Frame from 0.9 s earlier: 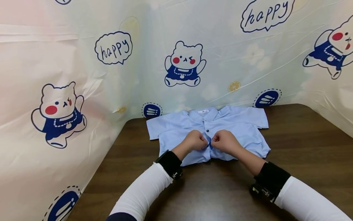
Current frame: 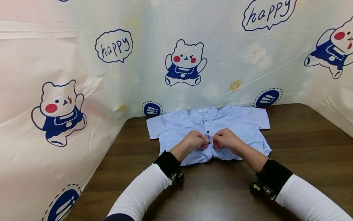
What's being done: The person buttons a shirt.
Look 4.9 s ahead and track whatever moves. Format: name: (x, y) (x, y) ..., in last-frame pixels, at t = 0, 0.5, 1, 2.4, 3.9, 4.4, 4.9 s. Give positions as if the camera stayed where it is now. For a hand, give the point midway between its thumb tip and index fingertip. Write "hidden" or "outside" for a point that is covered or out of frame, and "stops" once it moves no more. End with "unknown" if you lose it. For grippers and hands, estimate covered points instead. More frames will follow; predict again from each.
light blue short-sleeved shirt: (209, 134) (209, 135) (209, 135) (209, 136) (214, 145) stops
left hand: (204, 142) (205, 139) (204, 142) (178, 148) (149, 145) (159, 123) (168, 137)
right hand: (207, 141) (207, 144) (207, 144) (233, 146) (263, 132) (242, 116) (234, 130)

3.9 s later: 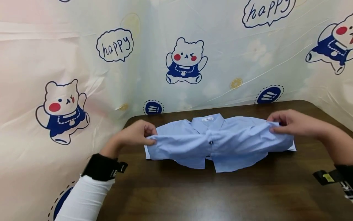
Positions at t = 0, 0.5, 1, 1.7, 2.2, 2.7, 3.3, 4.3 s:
left hand: (150, 143) (160, 121) (169, 135) (189, 118) (198, 121) (198, 122) (202, 120) (202, 117)
right hand: (264, 128) (243, 113) (235, 127) (206, 122) (203, 128) (204, 125) (207, 119) (205, 119)

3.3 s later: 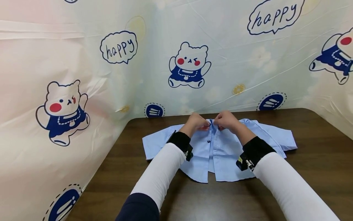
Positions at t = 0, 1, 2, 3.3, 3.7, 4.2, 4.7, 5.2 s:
left hand: (204, 124) (205, 122) (206, 123) (202, 145) (205, 145) (206, 144) (206, 141) (207, 138)
right hand: (209, 124) (207, 124) (207, 126) (207, 140) (209, 141) (210, 143) (208, 140) (208, 141)

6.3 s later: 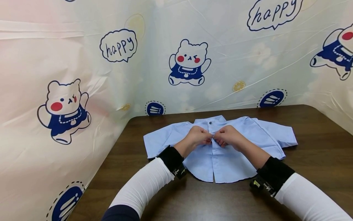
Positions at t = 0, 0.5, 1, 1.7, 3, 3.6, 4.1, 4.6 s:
light blue short-sleeved shirt: (214, 147) (214, 148) (215, 148) (211, 137) (211, 135) (214, 144) (216, 152) (217, 152)
left hand: (208, 137) (205, 140) (181, 152) (178, 141) (163, 118) (152, 152) (155, 176) (178, 170)
right hand: (209, 138) (209, 140) (239, 152) (233, 140) (245, 113) (268, 147) (274, 176) (249, 169)

